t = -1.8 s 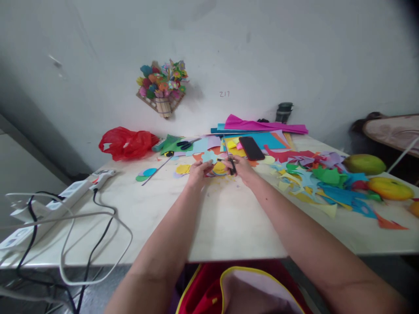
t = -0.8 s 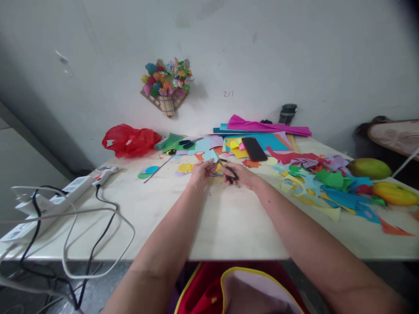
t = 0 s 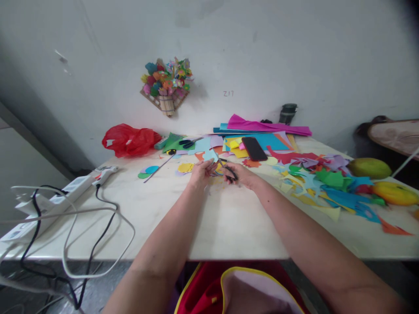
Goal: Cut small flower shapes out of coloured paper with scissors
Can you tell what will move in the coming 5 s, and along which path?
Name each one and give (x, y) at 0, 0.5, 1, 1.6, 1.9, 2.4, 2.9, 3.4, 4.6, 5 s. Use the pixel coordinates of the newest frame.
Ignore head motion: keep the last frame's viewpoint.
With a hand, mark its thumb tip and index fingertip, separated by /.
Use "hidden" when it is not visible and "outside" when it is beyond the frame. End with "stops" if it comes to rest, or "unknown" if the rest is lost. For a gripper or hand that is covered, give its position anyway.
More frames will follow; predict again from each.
black-handled scissors: (226, 167) (226, 167) (226, 167) (226, 168) (230, 169) (238, 171) stops
left hand: (213, 160)/(211, 159) (213, 160)/(210, 158) (212, 160)/(210, 158) (212, 160)/(210, 159) (211, 160)/(208, 159) (209, 164)/(207, 161) (209, 166)/(208, 163) (209, 167)/(209, 163) (212, 168)/(207, 168) (212, 167)/(206, 168)
right hand: (219, 169)/(220, 173) (218, 171)/(221, 172) (219, 172)/(221, 172) (218, 171)/(221, 173) (223, 172)/(225, 174) (236, 177)/(235, 178) (236, 181)/(233, 179) stops

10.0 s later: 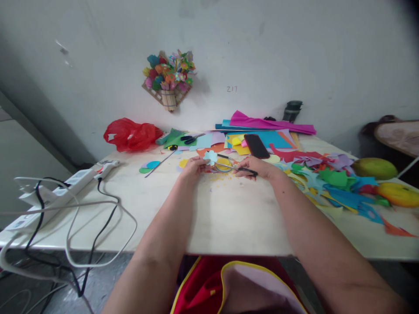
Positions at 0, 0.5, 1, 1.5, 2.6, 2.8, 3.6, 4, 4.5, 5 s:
black-handled scissors: (237, 169) (237, 165) (229, 172) (233, 177) (233, 177) (233, 177) (233, 177) (233, 177) (230, 172) (229, 169)
light blue paper flower: (211, 157) (205, 153) (211, 155) (222, 159) (258, 166) stops
yellow paper flower: hidden hidden hidden hidden (216, 161) (216, 161) (217, 159) (213, 158) (209, 155) (208, 155)
left hand: (209, 161)/(207, 161) (205, 155)/(199, 160) (212, 157)/(205, 163) (220, 163)/(210, 167) (216, 157)/(212, 163) (217, 157)/(213, 163) (219, 161)/(216, 164) (216, 160)/(214, 160) (213, 158)/(210, 157) (209, 156)/(206, 160)
right hand: (233, 176)/(234, 176) (232, 173)/(234, 170) (229, 177)/(231, 171) (220, 160)/(225, 163) (221, 169)/(218, 167) (219, 168)/(218, 169) (222, 166)/(222, 168) (238, 158)/(235, 159) (233, 174)/(232, 168) (234, 175)/(229, 167)

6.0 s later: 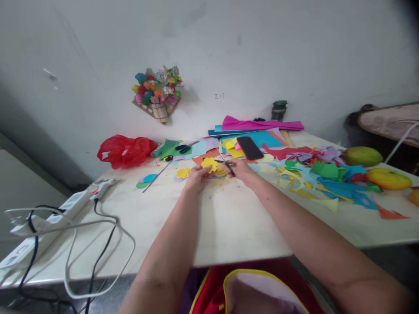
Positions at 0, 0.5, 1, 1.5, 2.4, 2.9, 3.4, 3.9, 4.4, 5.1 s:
black-handled scissors: (228, 166) (228, 161) (226, 161) (223, 168) (221, 172) stops
right hand: (220, 167)/(222, 165) (220, 167)/(223, 160) (219, 168)/(223, 160) (216, 171)/(220, 172) (216, 172)/(220, 176) (216, 171)/(219, 177) (215, 171)/(220, 176) (214, 172)/(219, 176) (215, 172)/(220, 177) (216, 173)/(223, 177)

